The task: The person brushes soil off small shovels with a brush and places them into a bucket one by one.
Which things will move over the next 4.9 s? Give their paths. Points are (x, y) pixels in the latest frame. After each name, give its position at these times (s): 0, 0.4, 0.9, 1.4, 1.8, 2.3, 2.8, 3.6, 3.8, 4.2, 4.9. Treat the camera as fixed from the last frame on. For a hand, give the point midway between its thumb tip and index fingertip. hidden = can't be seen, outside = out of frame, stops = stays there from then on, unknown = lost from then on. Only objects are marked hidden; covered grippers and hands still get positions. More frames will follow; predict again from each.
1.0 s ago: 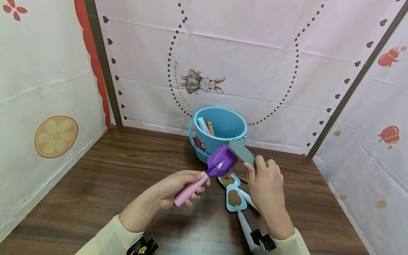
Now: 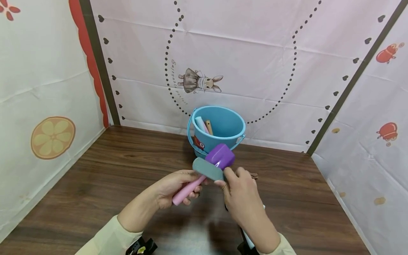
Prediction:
purple shovel with pink handle: (201, 179) (206, 175) (206, 176) (204, 174) (204, 174) (204, 174) (202, 171) (200, 152) (204, 132) (213, 129) (211, 133)
gray-green brush: (214, 172) (242, 155) (239, 156) (224, 165) (226, 163) (244, 156) (248, 155) (250, 154) stops
left hand: (196, 177) (196, 178) (196, 179) (195, 177) (195, 177) (194, 178) (191, 175) (187, 157) (190, 138) (197, 124) (200, 125)
right hand: (215, 180) (236, 166) (233, 167) (221, 175) (223, 174) (239, 167) (243, 166) (245, 166) stops

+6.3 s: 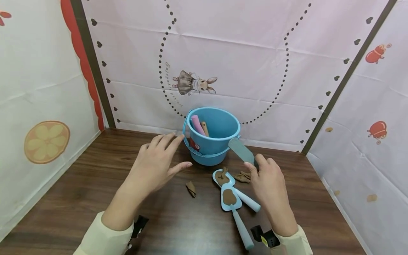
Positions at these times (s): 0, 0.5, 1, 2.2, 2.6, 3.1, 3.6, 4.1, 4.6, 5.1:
gray-green brush: (245, 154) (245, 153) (246, 154) (249, 153) (249, 154) (249, 153) (248, 154) (244, 156) (231, 160) (216, 168)
light blue pointed shovel: (235, 212) (235, 212) (235, 212) (237, 202) (235, 199) (234, 199) (210, 188) (188, 161) (192, 160) (197, 161)
left hand: (180, 149) (177, 148) (177, 151) (232, 221) (233, 224) (223, 217) (196, 190) (175, 162) (179, 162) (186, 160)
right hand: (241, 166) (241, 164) (241, 164) (243, 163) (245, 164) (245, 164) (243, 165) (239, 165) (227, 170) (213, 176)

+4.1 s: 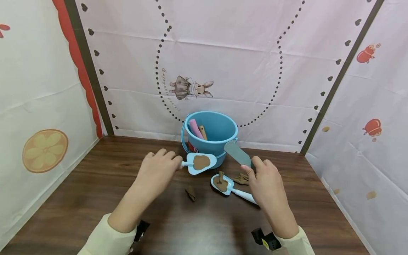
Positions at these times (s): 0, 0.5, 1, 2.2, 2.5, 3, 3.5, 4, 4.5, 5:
gray-green brush: (242, 157) (229, 162) (214, 170) (223, 166) (232, 159) (217, 167) (236, 157) (223, 165) (239, 157) (215, 169)
light blue pointed shovel: (187, 164) (190, 163) (195, 164) (196, 166) (196, 167) (197, 168) (197, 168) (196, 168) stops
left hand: (174, 165) (177, 166) (185, 163) (185, 168) (185, 170) (186, 170) stops
right hand: (238, 167) (226, 172) (212, 178) (220, 173) (228, 169) (216, 178) (230, 168) (222, 174) (236, 167) (215, 178)

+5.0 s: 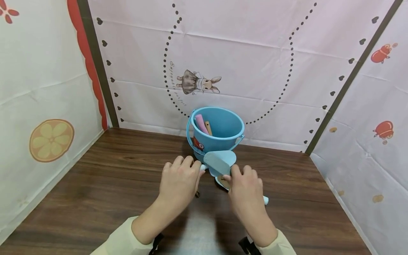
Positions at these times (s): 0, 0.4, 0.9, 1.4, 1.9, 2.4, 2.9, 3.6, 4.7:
gray-green brush: (222, 166) (239, 156) (241, 155) (226, 163) (220, 167) (248, 153) (244, 154) (239, 155) (222, 166)
light blue pointed shovel: (203, 167) (205, 166) (205, 167) (204, 166) (202, 165) (202, 163) (197, 160) (207, 163) (212, 175)
left hand: (194, 169) (194, 168) (193, 169) (194, 168) (193, 166) (191, 166) (188, 164) (198, 165) (205, 175)
right hand: (221, 175) (235, 168) (237, 167) (226, 172) (222, 175) (245, 165) (241, 166) (237, 167) (223, 174)

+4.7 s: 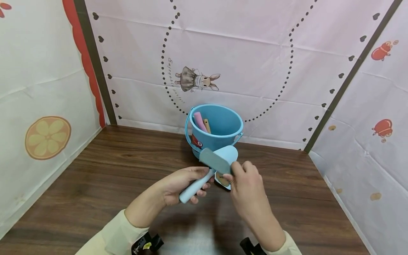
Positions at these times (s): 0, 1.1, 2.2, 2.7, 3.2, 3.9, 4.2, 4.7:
gray-green brush: (221, 164) (246, 151) (232, 156) (248, 151) (248, 151) (253, 149) stops
light blue pointed shovel: (210, 174) (212, 173) (205, 170) (206, 170) (209, 169) (211, 141) (215, 126) (221, 132)
left hand: (203, 174) (202, 174) (198, 172) (197, 172) (197, 172) (193, 143) (197, 126) (203, 127)
right hand: (221, 173) (241, 163) (229, 167) (244, 161) (243, 161) (249, 160) stops

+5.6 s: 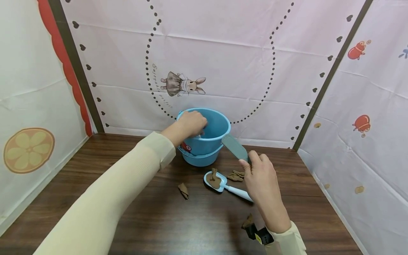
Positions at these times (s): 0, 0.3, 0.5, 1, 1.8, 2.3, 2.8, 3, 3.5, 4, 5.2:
gray-green brush: (238, 150) (238, 150) (238, 151) (239, 150) (243, 150) (256, 149) (259, 146) (259, 146) (251, 150) (227, 160) (216, 165)
light blue pointed shovel: (200, 135) (193, 131) (188, 129) stops
light blue rounded shovel: (226, 187) (226, 187) (226, 187) (226, 187) (226, 187) (241, 195) (228, 203) (224, 173) (209, 180) (191, 171) (191, 165)
left hand: (196, 131) (199, 130) (194, 138) (179, 161) (217, 186) (228, 185) (225, 191) (222, 192) (194, 185) (175, 171) (175, 168)
right hand: (235, 162) (235, 162) (235, 162) (235, 162) (239, 160) (251, 158) (254, 156) (254, 156) (247, 159) (224, 170) (215, 173)

